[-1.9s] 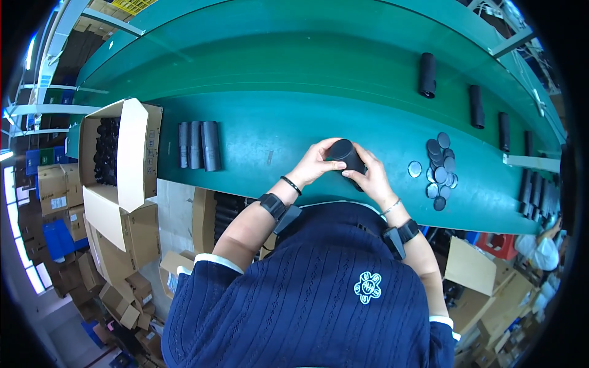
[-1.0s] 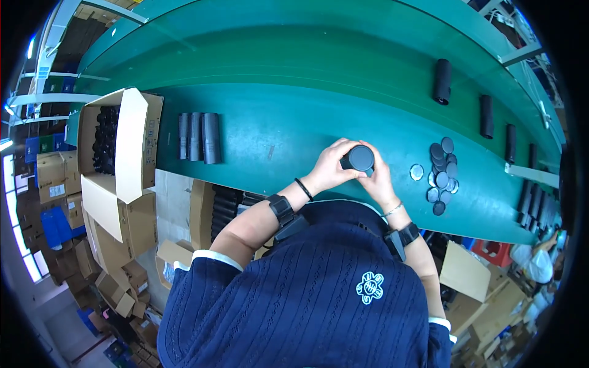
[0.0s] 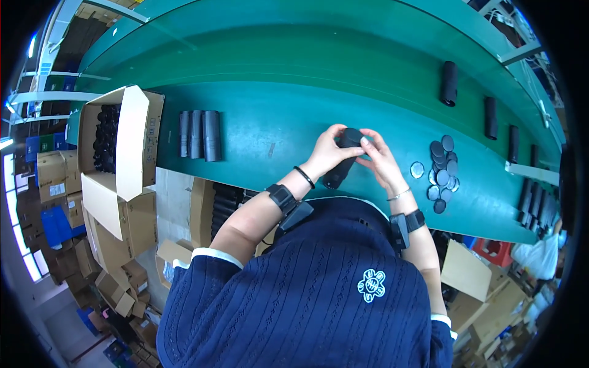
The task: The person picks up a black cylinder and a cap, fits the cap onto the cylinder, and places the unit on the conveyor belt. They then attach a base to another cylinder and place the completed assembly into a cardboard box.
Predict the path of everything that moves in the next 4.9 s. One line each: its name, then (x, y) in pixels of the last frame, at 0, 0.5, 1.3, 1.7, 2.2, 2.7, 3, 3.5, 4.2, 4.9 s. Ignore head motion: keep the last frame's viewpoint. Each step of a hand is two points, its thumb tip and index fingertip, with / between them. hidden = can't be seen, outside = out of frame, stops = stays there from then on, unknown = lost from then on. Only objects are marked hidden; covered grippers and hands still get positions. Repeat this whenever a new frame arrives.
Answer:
black cylinder with cap: (343, 158) (362, 152) (376, 150) (371, 150) (354, 166) (358, 165) (358, 166) stops
left hand: (360, 150)/(350, 130) (352, 141)/(357, 147) (370, 171)/(371, 125) (372, 174)/(373, 127) (363, 170)/(357, 146) (362, 172)/(356, 151) (364, 174)/(357, 150) (362, 174)/(358, 151) (363, 172)/(355, 151) (358, 174)/(363, 152)
right hand: (365, 138)/(360, 133) (389, 129)/(387, 121) (392, 149)/(406, 117) (366, 163)/(379, 131) (358, 160)/(362, 142) (360, 160)/(364, 143) (355, 162)/(362, 148) (358, 163)/(362, 144) (359, 158)/(366, 142) (358, 164)/(363, 146)

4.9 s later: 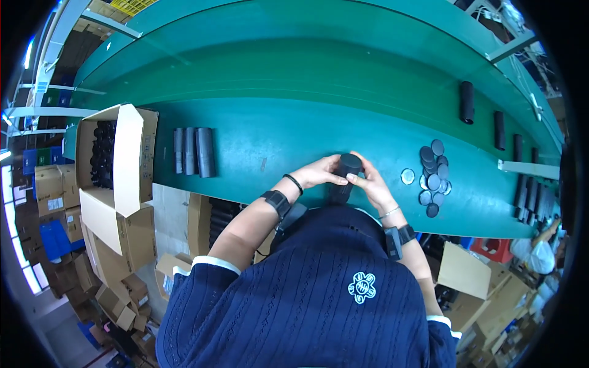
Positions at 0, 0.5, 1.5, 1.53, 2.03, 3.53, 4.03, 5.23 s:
black cylinder with cap: (344, 178) (343, 177) (344, 176) (345, 177) (350, 175) (350, 178) (340, 166) (426, 261)
left hand: (348, 184)/(353, 161) (351, 184)/(344, 165) (351, 184)/(346, 161) (350, 183)/(347, 160) (354, 184)/(351, 160) (354, 185)/(352, 164) (350, 182)/(359, 157) (430, 274)/(437, 255)
right hand: (347, 174)/(352, 156) (343, 177)/(349, 155) (345, 173)/(357, 154) (347, 174)/(354, 154) (347, 178)/(356, 155) (350, 179)/(360, 160) (363, 189)/(370, 161) (410, 322)/(412, 321)

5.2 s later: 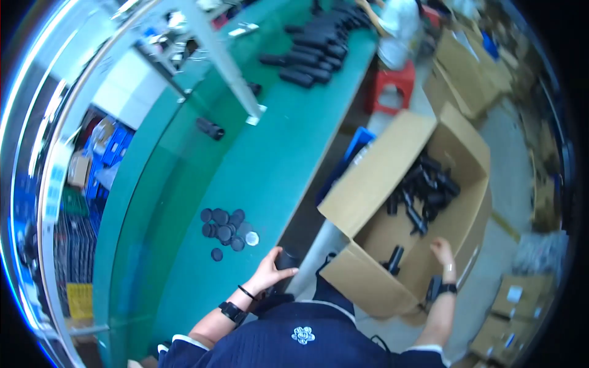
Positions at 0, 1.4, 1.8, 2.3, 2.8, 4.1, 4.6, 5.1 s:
black cylinder with cap: (282, 270) (292, 261) (279, 259) (209, 270) (199, 285) stops
black tube assembly with flanged base: hidden hidden hidden (400, 239) (200, 299) (186, 159) (186, 149) (186, 149)
black tube assembly with flanged base: hidden hidden hidden (424, 188) (198, 244) (149, 220) (158, 208) (158, 208)
left hand: (295, 271)/(283, 252) (304, 265)/(285, 253) (296, 262)/(279, 249) (209, 257)/(200, 263) (199, 272)/(177, 265) (167, 220)/(153, 220) (165, 243)/(152, 241) (199, 256)/(202, 253)
right hand: (428, 244)/(430, 239) (392, 190)/(402, 181) (403, 196)/(409, 188) (421, 224)/(427, 208) (233, 265)/(222, 251) (200, 164)/(204, 160) (199, 171)/(204, 168) (363, 223)/(361, 220)

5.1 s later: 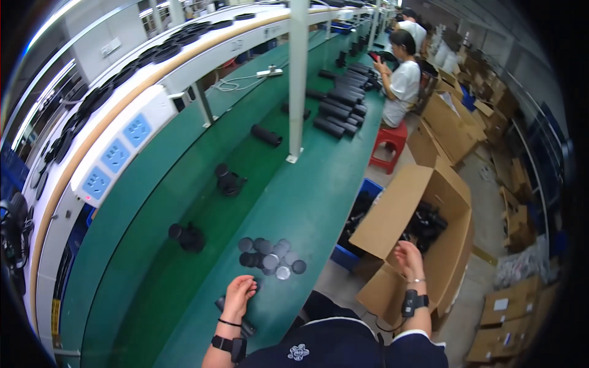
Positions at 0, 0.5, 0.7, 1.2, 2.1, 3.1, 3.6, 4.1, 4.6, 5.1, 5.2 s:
black cylinder with cap: (236, 316) (236, 316) (236, 316) (236, 316) (236, 316) (236, 316) (250, 321) (251, 332) (246, 332) (243, 329) (241, 330)
black tube assembly with flanged base: (407, 281) (407, 281) (407, 281) (408, 271) (204, 297) (147, 310) stops
left hand: (250, 280)/(252, 277) (331, 280)/(332, 280) (345, 287)/(345, 287) (356, 280)/(353, 281) (211, 281)/(201, 276) (221, 302)/(200, 298) (258, 322)/(243, 300) (252, 323)/(235, 319) (246, 325)/(233, 318) (245, 325)/(236, 316) (238, 328)/(232, 317)
right hand: (402, 245)/(400, 243) (429, 277)/(429, 276) (406, 287)/(407, 286) (404, 284)/(405, 279) (323, 321)/(312, 311) (315, 335)/(308, 324) (283, 324)/(269, 307) (255, 332)/(236, 317) (251, 332)/(230, 319) (249, 331)/(231, 316) (245, 333)/(227, 317)

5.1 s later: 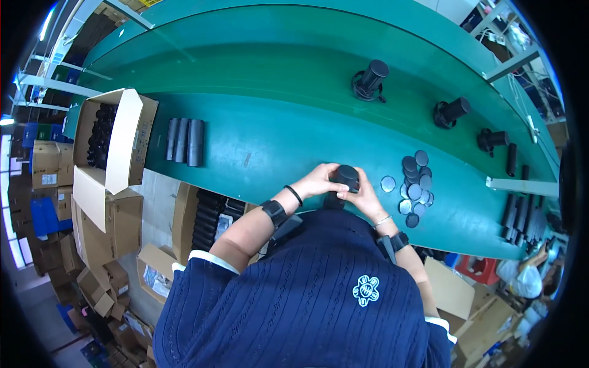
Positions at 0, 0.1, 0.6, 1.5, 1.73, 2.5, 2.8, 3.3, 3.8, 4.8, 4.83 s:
black cylinder with cap: (340, 187) (340, 187) (340, 183) (337, 181) (336, 182) (321, 173) (320, 172) (328, 175) (344, 179) stops
left hand: (347, 189)/(349, 173) (344, 184)/(350, 171) (349, 186)/(343, 165) (347, 184)/(340, 169) (347, 184)/(342, 171) (339, 186)/(340, 166) (336, 185)/(339, 168) (343, 186)/(344, 166) (351, 171)/(349, 161) (355, 177)/(353, 165) (355, 176)/(353, 165)
right hand: (339, 194)/(348, 168) (339, 192)/(347, 164) (338, 191)/(345, 164) (335, 190)/(341, 163) (335, 190)/(341, 163) (348, 179)/(347, 163) (345, 179)/(345, 167) (354, 180)/(352, 167) (341, 180)/(348, 154) (346, 182)/(351, 157) (346, 182)/(350, 156)

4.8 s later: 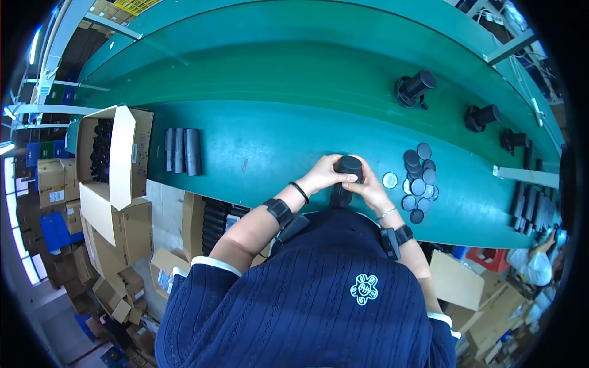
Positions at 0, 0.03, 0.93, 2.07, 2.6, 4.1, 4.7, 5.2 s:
black cylinder with cap: (344, 180) (345, 180) (342, 179) (335, 181) (331, 182) stops
left hand: (354, 177)/(352, 165) (355, 176)/(353, 164) (351, 179)/(345, 163) (345, 176)/(346, 163) (342, 180)/(338, 165) stops
right hand: (346, 183)/(349, 156) (346, 183)/(349, 155) (338, 182)/(349, 157) (336, 180)/(342, 157) (332, 187)/(336, 158) (328, 183)/(336, 158) stops

